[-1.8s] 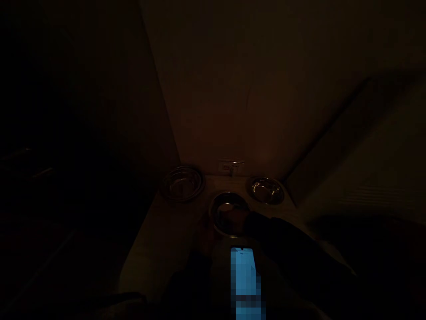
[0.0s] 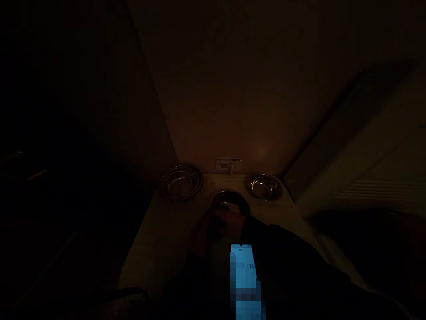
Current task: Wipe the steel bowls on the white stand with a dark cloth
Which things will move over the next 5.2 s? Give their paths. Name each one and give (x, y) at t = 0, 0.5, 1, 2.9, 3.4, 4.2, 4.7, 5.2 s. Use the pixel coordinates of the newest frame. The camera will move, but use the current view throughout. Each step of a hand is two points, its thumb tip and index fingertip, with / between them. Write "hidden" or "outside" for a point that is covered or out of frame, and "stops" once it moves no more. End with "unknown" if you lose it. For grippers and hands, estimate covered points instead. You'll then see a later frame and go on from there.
dark cloth: (218, 226) (222, 229) hidden (212, 200) (220, 189) (240, 208) (229, 219) (219, 222)

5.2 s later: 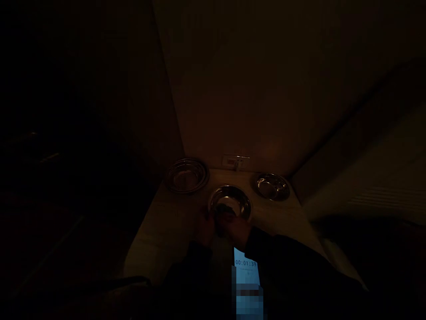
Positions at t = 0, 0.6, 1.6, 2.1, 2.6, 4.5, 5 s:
dark cloth: (224, 219) (220, 216) (222, 208) (224, 210) (226, 210) (225, 201) (226, 206)
right hand: (225, 230)/(211, 225) (216, 223)/(207, 213) (223, 213)/(215, 210) (224, 216)/(217, 217) (227, 220)/(219, 221) (222, 205)/(217, 200) (222, 211)/(218, 207)

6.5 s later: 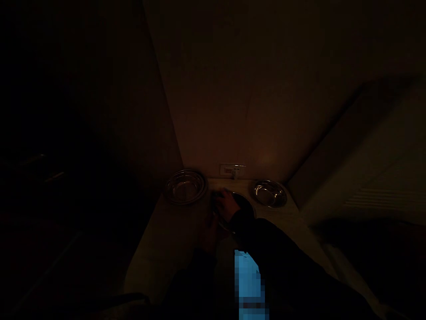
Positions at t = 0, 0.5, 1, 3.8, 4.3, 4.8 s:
dark cloth: (220, 202) (238, 201) (217, 204) (222, 231) (237, 232) (234, 227)
right hand: (218, 203)/(213, 200) (239, 199)/(236, 185) (215, 208)/(210, 200) (219, 233)/(213, 226) (238, 240)/(227, 236) (229, 231)/(221, 229)

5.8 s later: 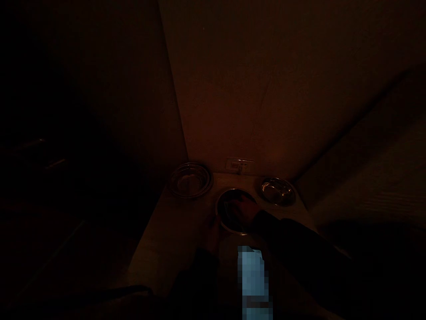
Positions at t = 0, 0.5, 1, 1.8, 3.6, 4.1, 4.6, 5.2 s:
dark cloth: (236, 209) (227, 200) (226, 198) (252, 216) (274, 218) (282, 234) (288, 241) (295, 246)
left hand: (221, 213)/(223, 210) (219, 215)/(221, 211) (221, 217)/(222, 213) (217, 210)/(219, 210) (283, 236)/(268, 207) (284, 236)/(283, 224) (290, 224)/(287, 224) (292, 230)/(285, 220)
right hand: (233, 209)/(229, 203) (230, 200)/(220, 191) (230, 201)/(222, 195) (259, 217)/(250, 204) (279, 210)/(272, 197) (291, 210)/(285, 209) (306, 247)/(290, 215) (303, 233)/(293, 217)

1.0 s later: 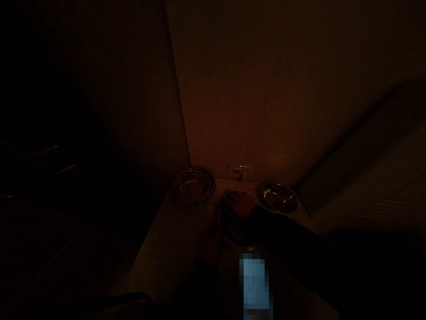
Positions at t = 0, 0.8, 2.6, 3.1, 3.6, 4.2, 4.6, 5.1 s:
round steel bowl: (240, 226) (235, 216) (234, 215) (234, 215) (234, 215) (234, 215) (235, 214) (230, 212)
dark cloth: (228, 204) (254, 222) (276, 225) (284, 242) (291, 249) (297, 254) (292, 248) (286, 237)
left hand: (222, 223)/(224, 219) (219, 216)/(221, 216) (285, 243)/(269, 213) (286, 244)/(286, 232) (292, 232)/(289, 231) (294, 237)/(287, 228) (254, 230)/(249, 220) (243, 236)/(245, 227)
right hand: (232, 207)/(224, 201) (261, 224)/(252, 210) (281, 217)/(274, 204) (293, 217)/(287, 216) (308, 255)/(292, 223) (305, 240)/(295, 225) (299, 239)/(295, 231) unknown

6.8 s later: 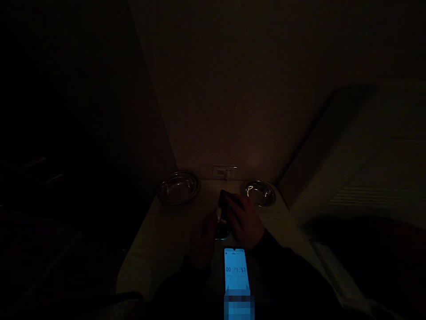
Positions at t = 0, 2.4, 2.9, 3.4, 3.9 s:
round steel bowl: (222, 217) hidden (214, 210) (218, 221) (213, 217)
dark cloth: (229, 205) (224, 220) (225, 222) (221, 208) (216, 213)
right hand: (228, 216)/(221, 200) (215, 240)/(206, 233) (220, 244)/(209, 242) (220, 217)/(213, 203) (216, 213)/(210, 200)

